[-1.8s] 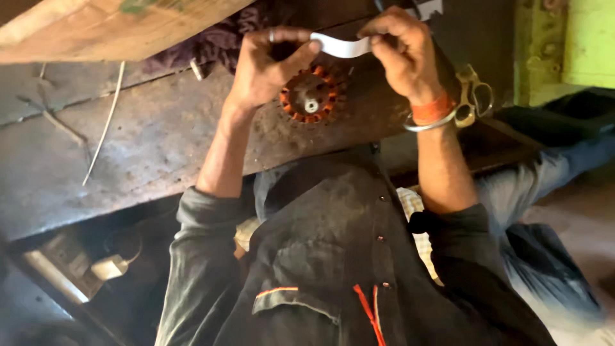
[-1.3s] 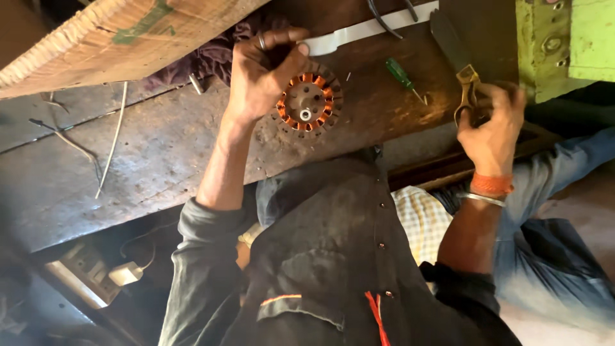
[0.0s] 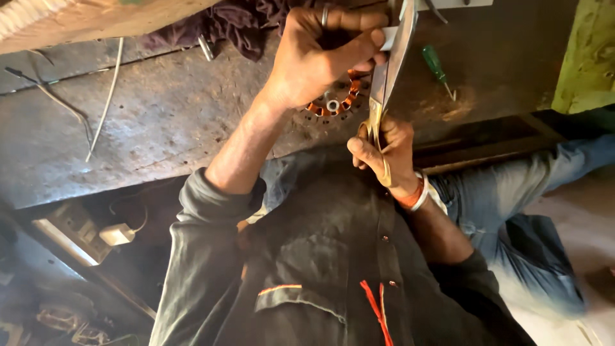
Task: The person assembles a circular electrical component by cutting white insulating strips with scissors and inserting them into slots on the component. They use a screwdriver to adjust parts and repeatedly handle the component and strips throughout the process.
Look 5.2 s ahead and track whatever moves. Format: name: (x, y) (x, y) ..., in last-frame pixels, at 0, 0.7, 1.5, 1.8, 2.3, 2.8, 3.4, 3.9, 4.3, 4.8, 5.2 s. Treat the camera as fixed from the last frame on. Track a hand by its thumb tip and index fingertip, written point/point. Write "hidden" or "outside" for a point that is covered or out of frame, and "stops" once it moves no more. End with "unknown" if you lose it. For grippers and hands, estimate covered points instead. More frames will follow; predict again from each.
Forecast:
brass-handled scissors: (380, 96) (377, 98) (443, 92) (486, 81) (444, 134) (411, 158) (410, 156) (411, 148) (492, 90) (515, 96) (515, 96)
long white insulating strip: (425, 5) (413, 27) outside stops
small white insulation piece: hidden hidden (372, 78) (404, 145) (415, 98) (429, 109) (427, 110) (423, 107) hidden hidden hidden
left hand: (378, 36)/(389, 33) (377, 35)/(386, 28) (361, 93)/(365, 81) (397, 149)/(400, 139) (413, 105)/(416, 92) (421, 117)/(421, 103) (419, 117)/(419, 104) (413, 111)/(414, 93) (390, 133)/(395, 119) (396, 119)/(399, 124) (378, 124)/(378, 132)
right hand: (352, 140)/(363, 145) (346, 137)/(362, 144) (420, 123)/(442, 131) (459, 113)/(479, 119) (399, 171)/(413, 169) (373, 195)/(387, 189) (370, 186)/(391, 196) (373, 183)/(387, 186) (455, 116)/(476, 120) (404, 122)/(401, 108) (381, 126)/(380, 114)

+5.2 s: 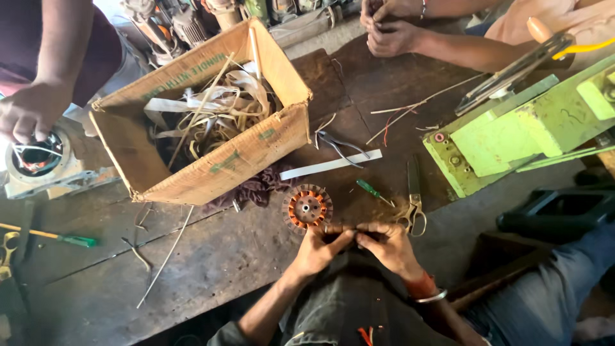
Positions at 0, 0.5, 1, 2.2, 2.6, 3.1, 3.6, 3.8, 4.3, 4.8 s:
round copper-wound stator: (307, 207) (307, 207) (307, 207) (307, 207) (307, 207) (307, 207) (307, 207) (307, 207) (307, 207) (322, 217)
small white insulation piece: hidden hidden hidden (363, 238) (366, 243) (374, 251) (383, 259) (381, 261) (388, 240) (392, 217)
left hand: (351, 234)/(355, 240) (354, 247)/(352, 242) (346, 243)/(349, 239) (357, 244)/(362, 243) (362, 248)/(365, 246) (369, 252)/(370, 244) (375, 260)/(376, 249) (373, 261)/(375, 252) (381, 246)/(380, 235) unknown
right hand: (360, 239)/(357, 230) (362, 247)/(359, 239) (359, 243)/(359, 239) (367, 240)/(365, 236) (377, 243)/(373, 241) (381, 250)/(382, 240) (386, 258)/(385, 249) (385, 261)/(384, 252) (394, 247)/(390, 238) (395, 222)/(395, 216)

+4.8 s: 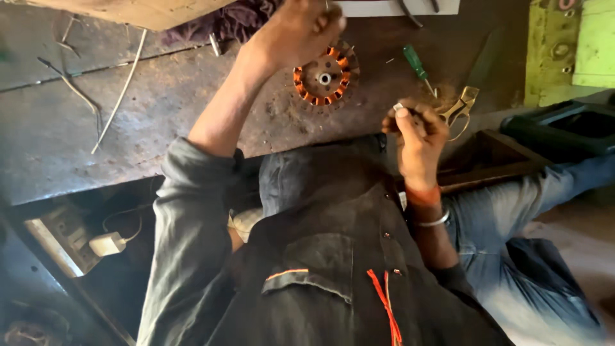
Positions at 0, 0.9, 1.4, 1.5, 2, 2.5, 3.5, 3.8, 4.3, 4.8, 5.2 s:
round copper-wound stator: (312, 93) (340, 115) (348, 110) (347, 110) (345, 114) (343, 113) (341, 100) (333, 98) (330, 99) (325, 95) (324, 94)
small white insulation piece: (398, 107) (389, 102) (383, 99) hidden hidden hidden hidden hidden hidden hidden (368, 118)
right hand: (400, 113)/(401, 105) (371, 100)/(361, 101) (380, 106)/(375, 98) (372, 118)/(368, 101) (363, 137)/(362, 113) (365, 138)/(362, 117) (363, 127)/(367, 109) (363, 123)/(371, 103) (380, 117)/(383, 99) (366, 125)/(365, 118) (367, 123)/(373, 116)

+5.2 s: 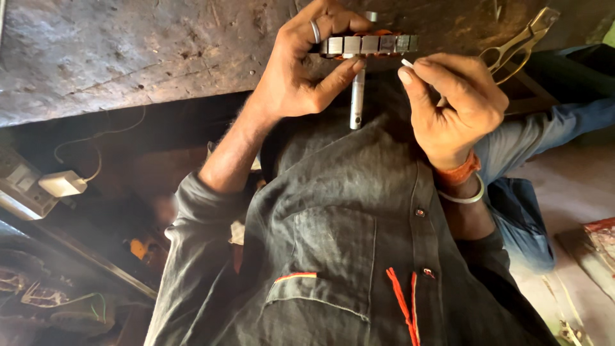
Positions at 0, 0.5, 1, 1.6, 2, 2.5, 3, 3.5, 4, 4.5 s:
small white insulation piece: (406, 63) (385, 66) stops
left hand: (358, 63)/(366, 34) (360, 68)/(368, 31) (360, 71)/(371, 32) (363, 65)/(372, 30) (362, 66)/(373, 38) (367, 64)/(378, 31) (366, 69)/(374, 32) (369, 67)/(376, 27) (359, 68)/(364, 31) (360, 69)/(367, 33)
right hand: (403, 70)/(417, 62) (388, 67)/(391, 68) (389, 73)/(386, 73) (394, 73)/(383, 67) (385, 67)/(381, 66) (386, 65)/(380, 65) (387, 70)/(385, 70) (389, 64)/(383, 64) (385, 74)/(386, 75) (386, 68)/(385, 70)

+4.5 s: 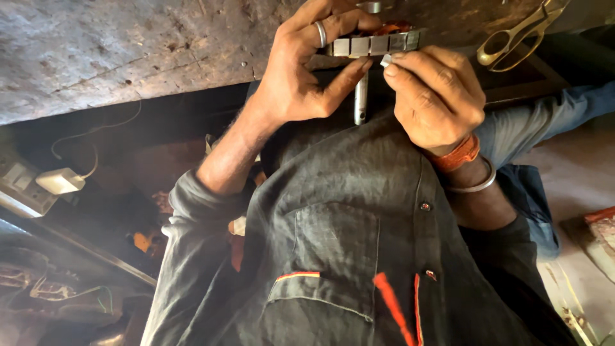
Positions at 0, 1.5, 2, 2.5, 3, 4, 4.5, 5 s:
left hand: (364, 62)/(373, 24) (372, 66)/(377, 20) (372, 66)/(385, 16) (375, 62)/(387, 22) (364, 57)/(382, 22) (374, 79)/(382, 33) (377, 76)/(387, 34) (377, 65)/(384, 29)
right hand: (391, 62)/(390, 64) (389, 63)/(380, 59) (386, 59)/(378, 53) (394, 61)/(386, 52) (393, 66)/(385, 58) (375, 72)/(400, 38) (382, 68)/(403, 43) (383, 61)/(405, 37)

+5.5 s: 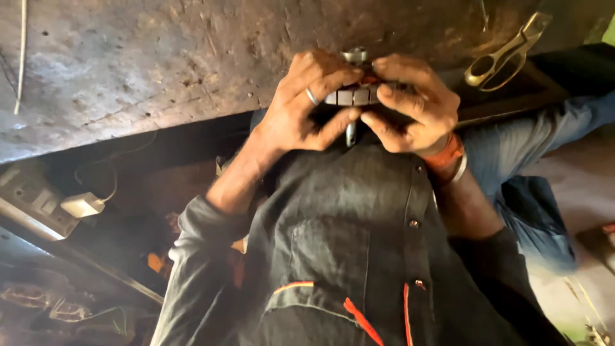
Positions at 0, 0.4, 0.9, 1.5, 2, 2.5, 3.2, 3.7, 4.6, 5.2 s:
brass-handled scissors: (536, 23) (536, 23) (536, 23) (536, 23) (536, 23) (519, 37) (485, 53) (474, 36) (371, 46) (384, 42)
round copper-wound stator: (355, 91) (354, 83) (353, 71) (368, 61) (385, 86) (376, 114) (358, 117) stops
left hand: (355, 108)/(355, 78) (357, 109)/(350, 78) (354, 99)/(346, 72) (368, 87)/(350, 26) (362, 38)/(357, 20) (327, 23)/(321, 17) outside outside outside (415, 5)/outside
right hand: (367, 106)/(381, 88) (367, 108)/(378, 96) (367, 96)/(376, 85) (395, 58)/(392, 34) (447, 70)/(464, 46) (476, 99)/(497, 94) (453, 96)/(437, 106) (437, 91)/(424, 103) (356, 127)/(359, 127) (355, 116)/(360, 121)

